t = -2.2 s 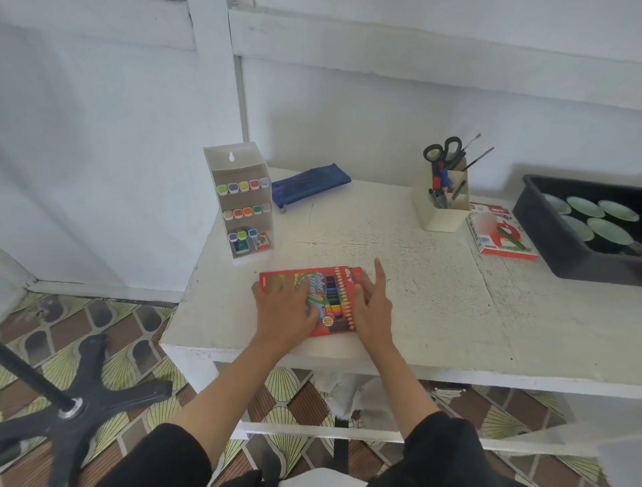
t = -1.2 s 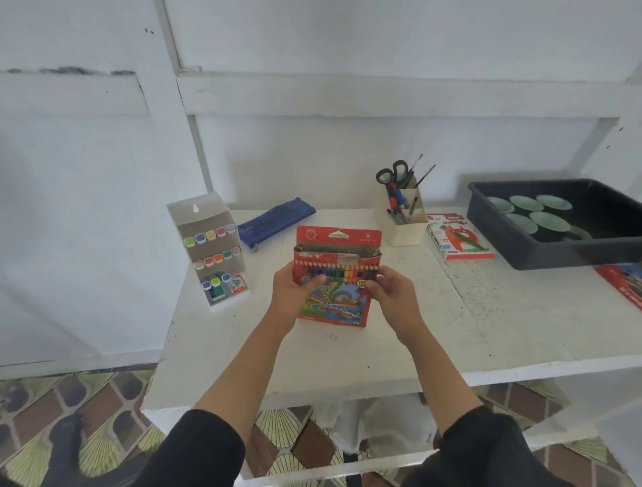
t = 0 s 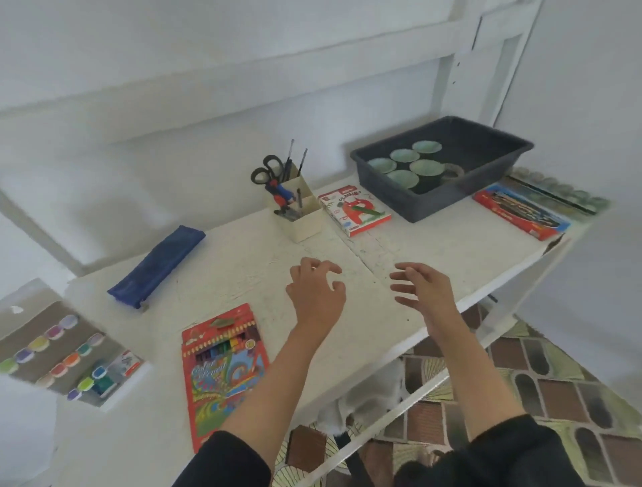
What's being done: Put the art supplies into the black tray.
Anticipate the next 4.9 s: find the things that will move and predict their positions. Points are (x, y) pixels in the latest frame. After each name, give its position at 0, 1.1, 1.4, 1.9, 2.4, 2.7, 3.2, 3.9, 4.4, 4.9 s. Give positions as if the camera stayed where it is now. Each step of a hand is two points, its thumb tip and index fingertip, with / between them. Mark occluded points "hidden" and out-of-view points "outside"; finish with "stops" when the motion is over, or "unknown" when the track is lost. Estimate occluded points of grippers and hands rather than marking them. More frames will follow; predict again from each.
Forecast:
clear watercolor paint palette: (557, 190) (566, 171) (575, 166) (593, 129) (481, 121) (474, 139) (468, 152) (486, 156) stops
red and blue watercolor box: (521, 211) (521, 211) (521, 211) (521, 211) (521, 211) (521, 211) (521, 211) (521, 211) (517, 214) (568, 193)
left hand: (334, 280)/(339, 269) (561, 187)/(538, 193) (563, 180)/(555, 184) (572, 127)/(557, 129) (463, 117)/(447, 125) (458, 136)/(452, 139) (460, 148)/(453, 151) (494, 152)/(495, 147) (508, 213)/(491, 213) (576, 186)/(557, 177)
right hand: (409, 268)/(395, 266) (557, 203)/(575, 174) (561, 191)/(578, 173) (604, 126)/(597, 124) (516, 123)/(505, 122) (493, 131)/(485, 123) (494, 131)/(484, 124) (527, 142)/(515, 141) (532, 210)/(520, 201) (589, 192)/(583, 189)

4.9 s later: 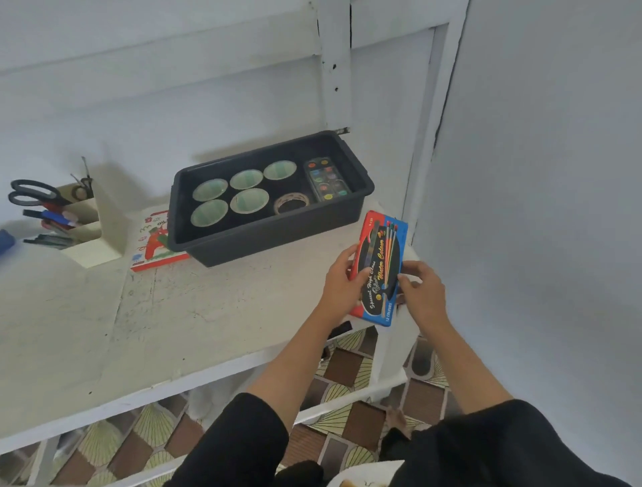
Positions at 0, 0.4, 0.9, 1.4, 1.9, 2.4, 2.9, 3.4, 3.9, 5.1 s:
red and blue watercolor box: (378, 267) (385, 206) (328, 171) (328, 177) (328, 170) (323, 180) stops
oil pastels box: (155, 241) (155, 241) (155, 241) (155, 241) (155, 241) (155, 241) (155, 241) (147, 234) (120, 186) (317, 171)
left hand: (368, 264)/(360, 246) (375, 203)/(366, 187) (321, 168)/(309, 169) (337, 205)/(313, 172) (320, 178)/(301, 157) (163, 232)/(168, 221) (107, 291)/(119, 278) (129, 250)/(126, 255) (104, 208)/(92, 194) (315, 180)/(304, 172)
right hand: (399, 272)/(400, 265) (407, 207)/(408, 200) (339, 165)/(342, 155) (335, 181)/(332, 166) (329, 170)/(321, 160) (226, 224)/(214, 221) (138, 268)/(136, 243) (145, 255)/(149, 232) (130, 202)/(143, 170) (321, 175)/(324, 165)

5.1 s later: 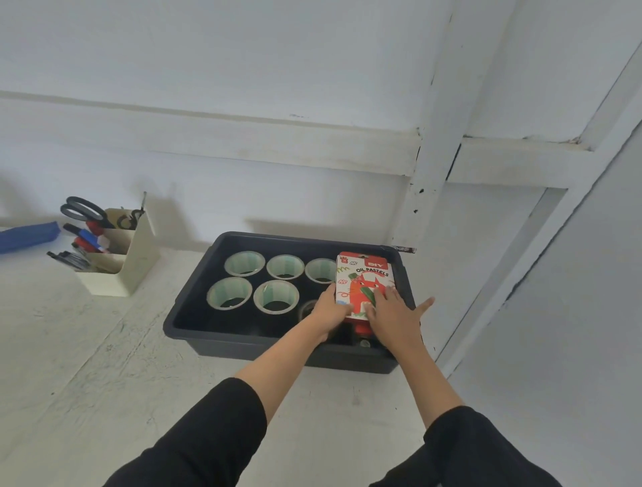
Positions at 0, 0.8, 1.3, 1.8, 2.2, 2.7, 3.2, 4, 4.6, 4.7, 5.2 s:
red colored pencil box: outside outside outside outside outside (112, 259) (342, 279) (381, 291) (413, 290) stops
oil pastels box: (364, 284) (386, 286) (386, 286) (386, 286) (386, 286) (386, 286) (386, 286) hidden hidden hidden hidden
left hand: (357, 305)/(348, 287) (56, 323)/(73, 309) outside outside outside (44, 270)/(44, 260) (294, 295)/(294, 276) (339, 294)/(336, 279) (24, 288)/(23, 263) outside outside
right hand: (365, 302)/(374, 288) (138, 327)/(122, 328) outside outside outside (109, 277)/(113, 265) (351, 283)/(360, 277) (365, 308)/(378, 285) (96, 273)/(87, 267) (53, 287)/(43, 282) (40, 304)/(47, 287)

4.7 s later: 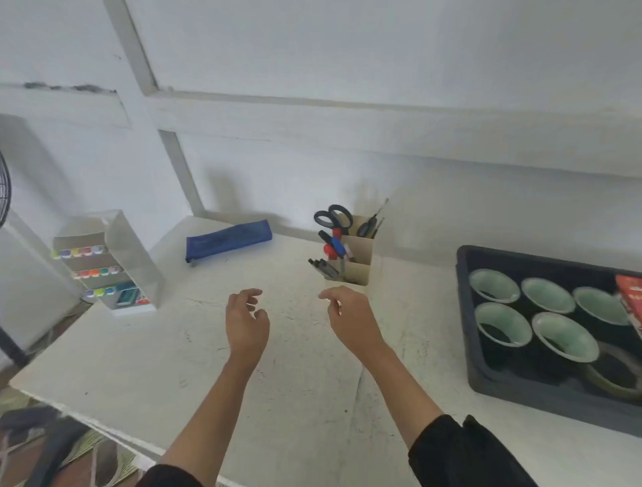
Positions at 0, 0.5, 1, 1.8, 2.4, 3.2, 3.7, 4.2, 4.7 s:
blue pencil case: (229, 240) (229, 240) (232, 237) (269, 272) (573, 329) (561, 381) stops
cream organizer with scissors and pens: (351, 257) (351, 257) (351, 257) (351, 257) (351, 257) (351, 257) (351, 257) (352, 263) (403, 280)
left hand: (257, 311)/(261, 291) (208, 288)/(205, 262) (204, 254)/(209, 243) (220, 267)/(235, 259) (510, 304)/(517, 298) (474, 316)/(489, 313) (316, 302)/(306, 275) (337, 283)/(337, 264) (387, 298)/(387, 282)
right hand: (335, 300)/(320, 293) (287, 306)/(286, 288) (289, 306)/(286, 289) (295, 262)/(301, 257) outside/(628, 323) (566, 327)/(548, 317) (363, 287)/(384, 267) (361, 279)/(367, 277) (418, 300)/(418, 289)

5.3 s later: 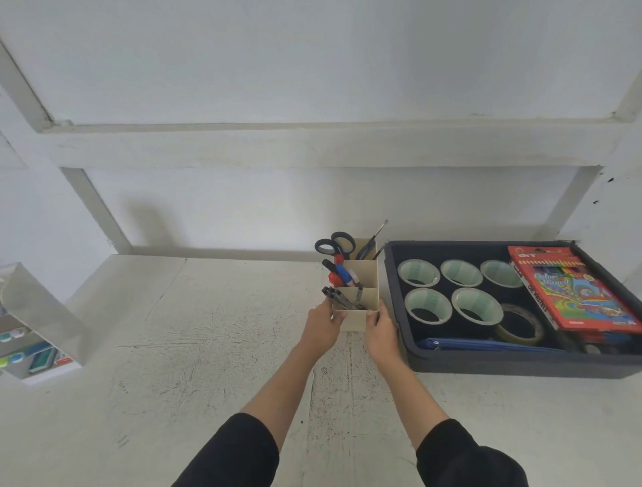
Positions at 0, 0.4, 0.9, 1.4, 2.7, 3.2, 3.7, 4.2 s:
white tiered marker holder: (32, 326) (32, 326) (32, 326) (32, 326) (281, 279) (303, 282) (298, 278) (299, 277)
left hand: (344, 309)/(342, 297) (295, 339)/(291, 312) (105, 391)/(112, 364) outside (249, 250)/(267, 244) (275, 250)/(290, 247) (269, 245)/(283, 241) (266, 247)/(260, 239)
right hand: (369, 312)/(377, 297) (345, 337)/(346, 323) (198, 352)/(187, 346) (11, 316)/(33, 292) (280, 262)/(275, 249) (306, 264)/(300, 254) (302, 260)/(297, 250) (314, 271)/(319, 261)

